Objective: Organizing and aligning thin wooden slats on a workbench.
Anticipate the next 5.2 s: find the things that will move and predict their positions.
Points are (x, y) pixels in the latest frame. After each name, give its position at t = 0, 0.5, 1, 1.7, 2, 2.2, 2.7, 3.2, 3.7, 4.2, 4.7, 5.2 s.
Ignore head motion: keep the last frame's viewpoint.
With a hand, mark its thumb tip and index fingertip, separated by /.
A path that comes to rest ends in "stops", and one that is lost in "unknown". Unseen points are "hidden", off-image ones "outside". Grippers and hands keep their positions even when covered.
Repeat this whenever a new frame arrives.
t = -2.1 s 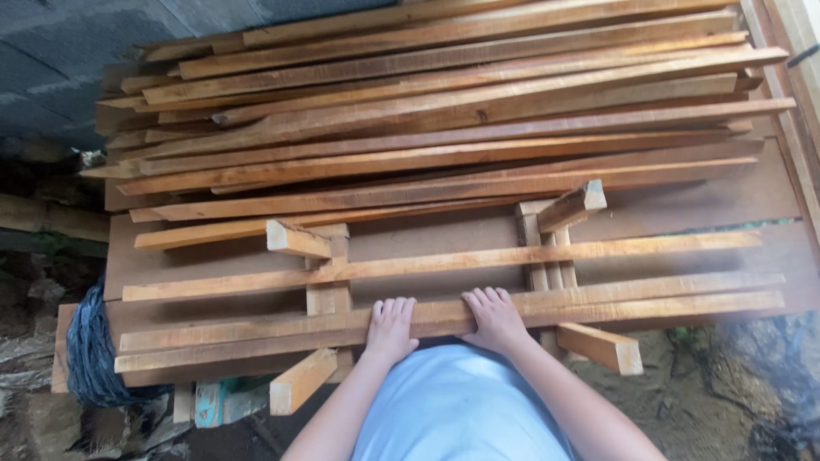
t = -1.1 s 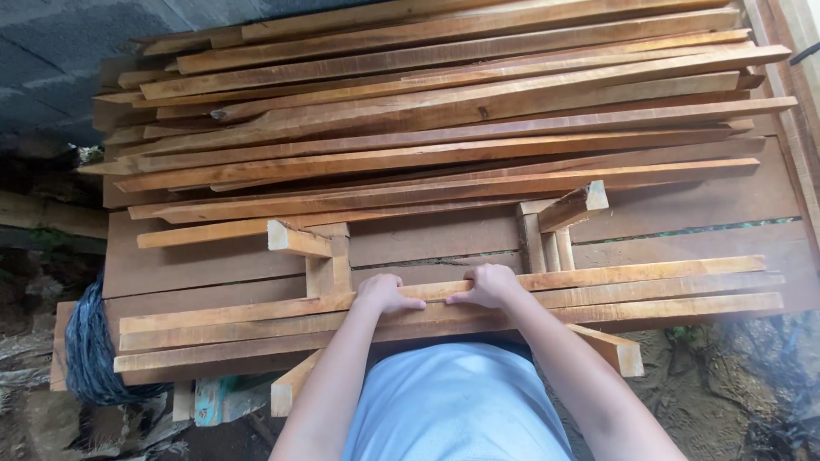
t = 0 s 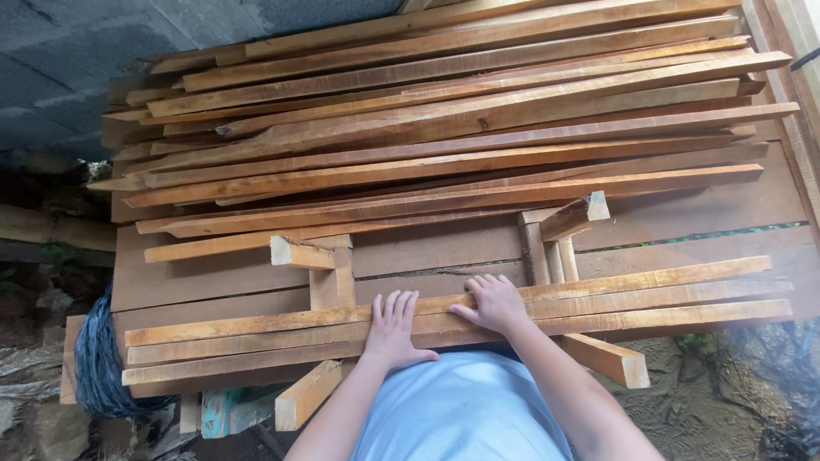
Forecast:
orange slat with angled tip: (432, 164) (432, 164) (432, 164) (432, 164) (432, 164) (432, 164) (432, 164) (426, 176) (431, 188) (446, 184) stops
long tan wooden slat: (459, 109) (459, 109) (459, 109) (459, 109) (459, 109) (459, 109) (459, 109) (459, 109) (459, 109) (459, 109) (476, 118) (461, 182)
left hand: (436, 361)/(417, 295) (423, 352)/(416, 298) (427, 352)/(420, 292) (423, 352)/(420, 295) (423, 349)/(417, 292) (423, 346)/(415, 292) (428, 213)/(416, 195) (410, 192)/(400, 172) (407, 201)/(394, 185) (406, 143)/(387, 116) (394, 139)/(389, 120) (406, 209)/(392, 183)
right hand: (452, 307)/(469, 291) (456, 350)/(459, 292) (444, 306)/(462, 297) (462, 350)/(455, 290) (462, 344)/(453, 288) (452, 347)/(451, 285) (452, 183)/(467, 154) (474, 183)/(485, 154) (473, 187)/(483, 165) (481, 127)/(496, 91) (503, 129)/(508, 107) (502, 195)/(516, 160)

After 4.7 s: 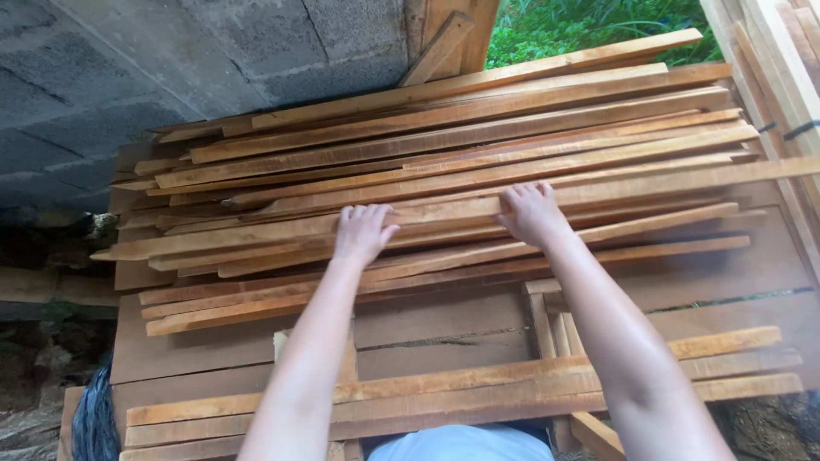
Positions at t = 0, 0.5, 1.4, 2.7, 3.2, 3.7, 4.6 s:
long tan wooden slat: (474, 209) (459, 297) (463, 396) (464, 432) stops
left hand: (394, 228)/(389, 210) (404, 326)/(390, 295) (417, 416)/(410, 395) (414, 449)/(413, 425) (417, 450)/(413, 430) (422, 450)/(415, 428) (433, 454)/(419, 428)
right hand: (500, 220)/(504, 199) (501, 312)/(514, 280) (489, 407)/(494, 383) (482, 447)/(478, 422) (480, 447)/(479, 424) (477, 444)/(477, 420) (473, 450)/(477, 420)

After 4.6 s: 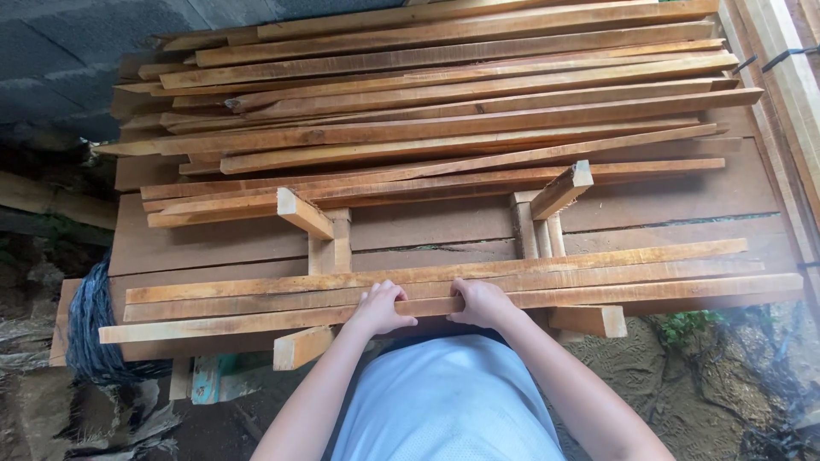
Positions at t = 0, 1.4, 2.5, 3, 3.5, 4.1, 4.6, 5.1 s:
right hand: (452, 319)/(457, 297) (444, 321)/(455, 300) (418, 270)/(439, 274) (415, 280)/(440, 274) stops

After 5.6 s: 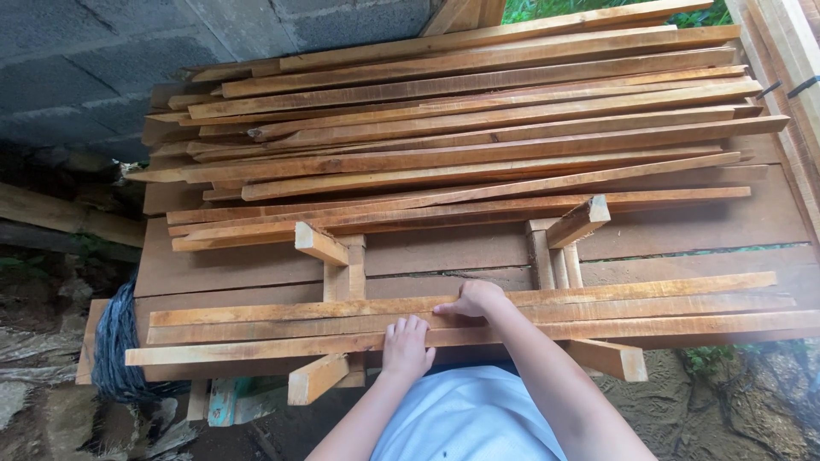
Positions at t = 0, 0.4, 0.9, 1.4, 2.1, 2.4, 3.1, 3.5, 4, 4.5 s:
reddish-brown wooden slat: (464, 83) (464, 83) (464, 83) (464, 83) (447, 97) (444, 120) (470, 173) (468, 221) (448, 257) (458, 263)
pale yellow wooden slat: (479, 59) (479, 59) (479, 59) (455, 85) (463, 87) stops
left hand: (431, 352)/(425, 333) (445, 260)/(440, 263) (409, 111)/(389, 79) (403, 114)/(390, 96) (396, 124)/(390, 113) (385, 155)/(378, 141) (406, 194)/(400, 164) (411, 237)/(406, 212) (406, 276)/(404, 255) (411, 285)/(412, 266)
right hand: (429, 315)/(459, 309) (416, 217)/(426, 220) (468, 101)/(489, 62) (470, 106)/(484, 82) (477, 119)/(488, 99) (476, 147)/(483, 122) (492, 196)/(503, 170) (491, 245)/(501, 213) (480, 279)/(480, 254) (460, 283)/(464, 265)

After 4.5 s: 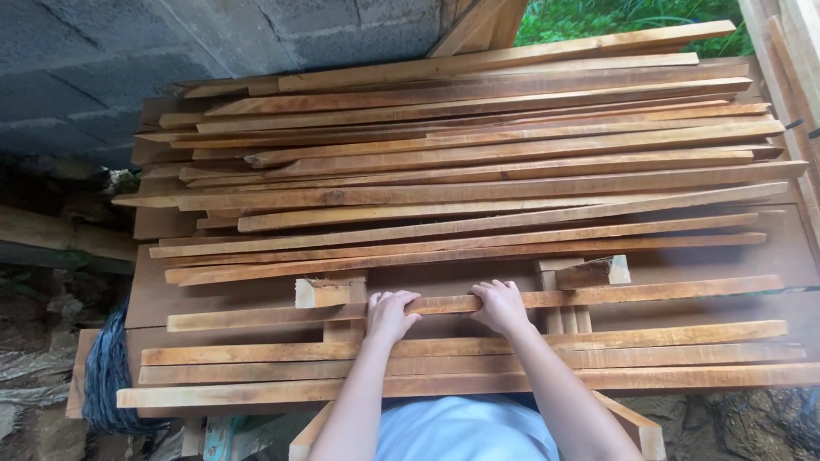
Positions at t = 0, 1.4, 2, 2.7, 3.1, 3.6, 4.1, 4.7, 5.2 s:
reddish-brown wooden slat: (468, 302) (477, 350) (484, 370) (486, 372) (484, 368) (494, 369) (493, 368) (470, 372) (479, 373)
left hand: (417, 319)/(418, 298) (431, 360)/(425, 339) (438, 375)/(429, 363) (446, 394)/(431, 364) (442, 389)/(424, 356) (445, 395)/(430, 359) (443, 396)/(429, 360) (430, 411)/(420, 364) (429, 408)/(419, 348)
right hand: (468, 318)/(473, 298) (479, 364)/(483, 340) (486, 374)/(491, 362) (473, 385)/(479, 363) (466, 382)/(477, 356) (471, 382)/(479, 361) (464, 383)/(474, 366) (452, 387)/(459, 367) (454, 389)/(461, 368)

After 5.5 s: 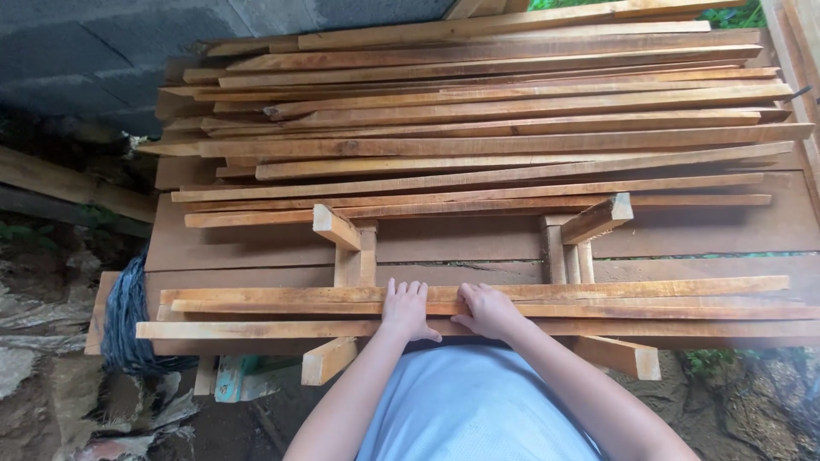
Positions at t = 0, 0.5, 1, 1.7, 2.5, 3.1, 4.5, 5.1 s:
pale yellow wooden slat: (487, 65) (487, 65) (487, 65) (487, 65) (487, 65) (466, 80) (478, 244) (473, 254)
left hand: (436, 340)/(422, 286) (438, 337)/(422, 285) (440, 343)/(438, 295) (465, 316)/(443, 309) (416, 81)/(400, 71) (411, 89)/(399, 79) (433, 259)/(430, 235) (430, 267)/(425, 246)
right hand: (458, 320)/(465, 304) (453, 318)/(456, 297) (469, 285)/(474, 275) (455, 252)/(464, 258) (483, 76)/(504, 57) (487, 88)/(502, 69) (504, 256)/(513, 237) (472, 256)/(481, 246)

